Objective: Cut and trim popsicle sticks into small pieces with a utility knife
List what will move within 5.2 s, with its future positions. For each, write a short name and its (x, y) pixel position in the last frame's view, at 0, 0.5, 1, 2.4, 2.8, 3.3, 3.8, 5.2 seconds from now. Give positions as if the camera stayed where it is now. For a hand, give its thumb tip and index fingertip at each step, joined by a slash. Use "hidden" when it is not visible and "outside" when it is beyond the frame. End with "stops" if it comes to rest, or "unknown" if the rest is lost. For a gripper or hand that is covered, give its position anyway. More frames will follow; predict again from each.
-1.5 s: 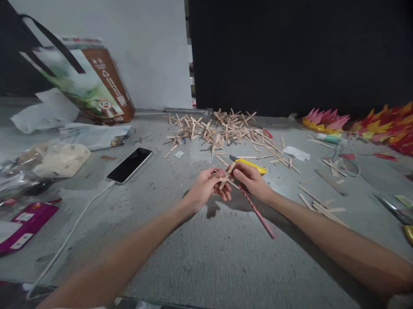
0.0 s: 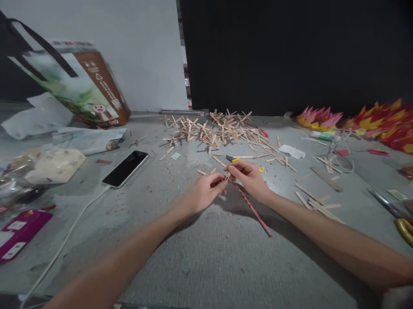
yellow utility knife: (245, 163) (241, 163) (250, 159) (245, 188) stops
left hand: (228, 182)/(227, 187) (238, 190)/(230, 175) (230, 180)/(222, 182) (228, 181)/(227, 190) (231, 184)/(227, 197) (230, 184)/(226, 197) (231, 185)/(227, 198) (235, 191)/(228, 204)
right hand: (228, 168)/(225, 172) (237, 159)/(236, 159) (251, 161)/(248, 162) (248, 189)/(235, 181) (247, 188)/(235, 181) stops

